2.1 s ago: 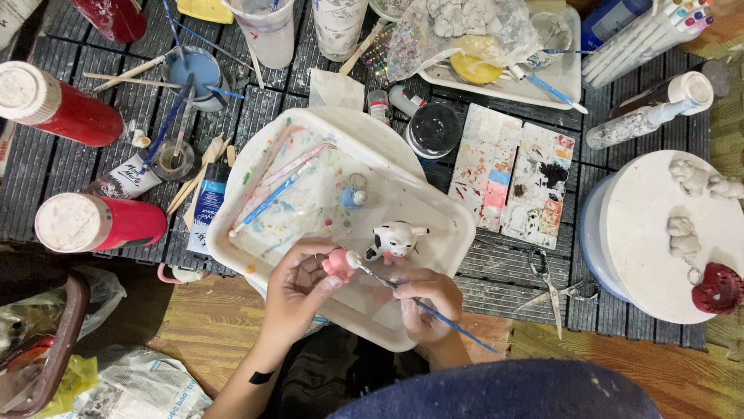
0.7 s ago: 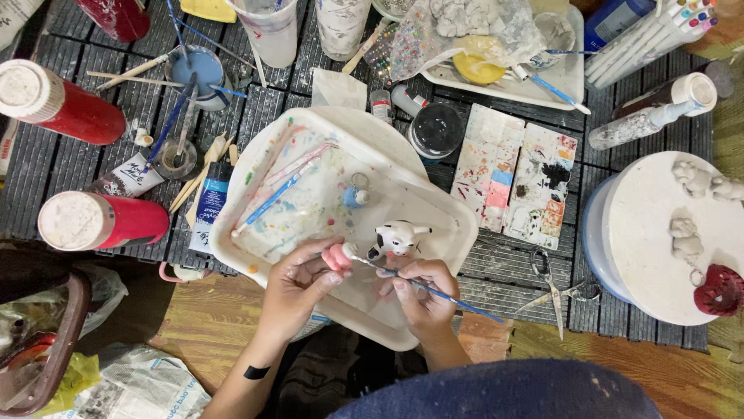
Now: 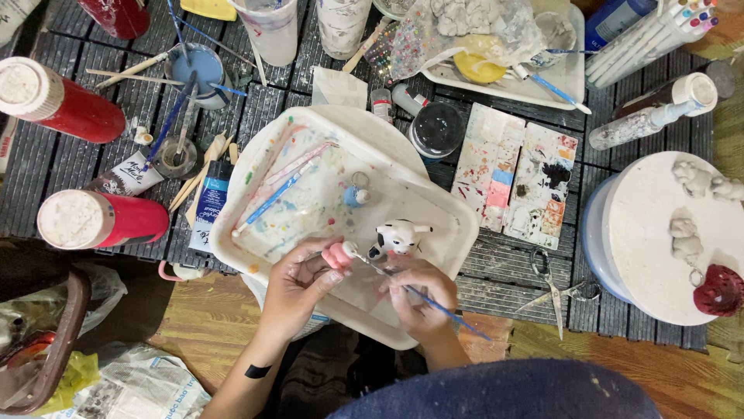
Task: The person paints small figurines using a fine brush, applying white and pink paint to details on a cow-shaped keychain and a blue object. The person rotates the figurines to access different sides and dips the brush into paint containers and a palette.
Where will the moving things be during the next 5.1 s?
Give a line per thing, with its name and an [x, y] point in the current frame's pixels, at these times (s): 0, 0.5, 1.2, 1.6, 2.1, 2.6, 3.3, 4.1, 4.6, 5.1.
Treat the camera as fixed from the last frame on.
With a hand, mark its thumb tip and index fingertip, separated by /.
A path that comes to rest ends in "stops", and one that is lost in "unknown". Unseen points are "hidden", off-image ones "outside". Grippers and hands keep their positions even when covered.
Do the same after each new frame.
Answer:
small pink and white figurine: [339, 255] [339, 253] [339, 252] [342, 253] [341, 252] [340, 248] [340, 254] [350, 261] [356, 268] [358, 269]
fine blue paintbrush: [422, 296] [419, 299] [428, 298] [421, 300] [422, 302] [433, 306] [436, 280] [449, 265] [446, 243] [460, 286]
left hand: [339, 274]/[336, 244] [339, 274]/[334, 244] [339, 274]/[335, 240] [344, 277]/[337, 237] [344, 277]/[336, 238] [343, 274]/[336, 232] [347, 272]/[336, 238] [352, 282]/[349, 245] [355, 288]/[355, 252] [355, 290]/[358, 253]
right hand: [392, 279]/[398, 277] [388, 280]/[393, 279] [398, 279]/[404, 278] [390, 279]/[397, 277] [388, 281]/[395, 281] [401, 280]/[407, 277] [406, 271]/[410, 266] [424, 261]/[420, 260] [414, 248]/[410, 248] [417, 284]/[419, 275]

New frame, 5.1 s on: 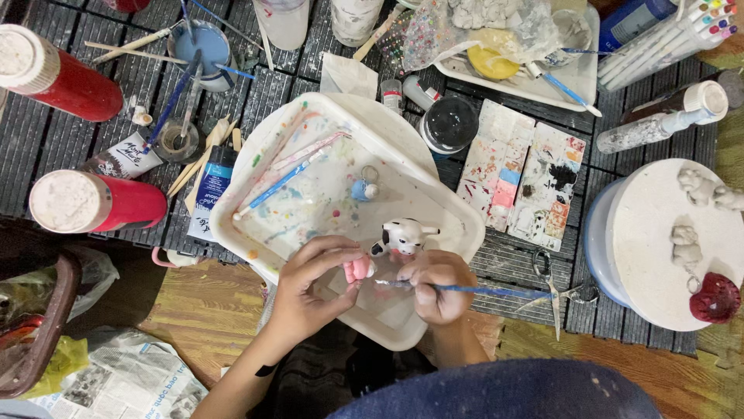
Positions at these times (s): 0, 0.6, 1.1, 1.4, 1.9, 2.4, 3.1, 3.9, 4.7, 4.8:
fine blue paintbrush: [463, 289] [452, 281] [451, 283] [454, 280] [456, 276] [469, 271] [457, 266] [458, 280] stops
right hand: [419, 286]/[420, 277] [406, 284]/[406, 273] [402, 281]/[405, 271] [406, 275]/[408, 268] [408, 269]/[409, 265] [431, 273]/[422, 259] [420, 264]/[413, 261] [413, 282]/[410, 275] [428, 282]/[417, 277] [420, 279]/[412, 276]

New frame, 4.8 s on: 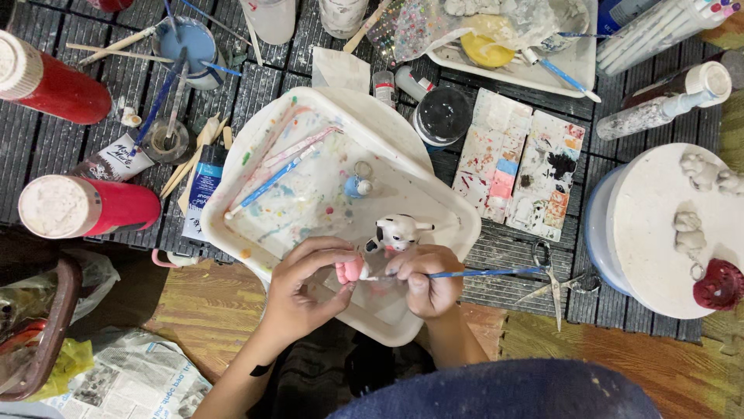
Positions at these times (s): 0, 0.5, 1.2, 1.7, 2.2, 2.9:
small pink and white figurine: [351, 270] [351, 267] [342, 259] [338, 258] [336, 256] [329, 252]
fine blue paintbrush: [453, 275] [453, 271] [455, 300] [419, 314] [423, 314] [431, 299]
left hand: [348, 289]/[351, 256] [349, 287]/[348, 250] [345, 282]/[341, 238] [342, 280]/[337, 237] [339, 277]/[335, 237] [325, 267]/[329, 235]
right hand: [415, 276]/[407, 272] [415, 279]/[408, 271] [407, 281]/[414, 282] [385, 293]/[392, 287] [386, 287]/[390, 287] [399, 284]/[406, 279]

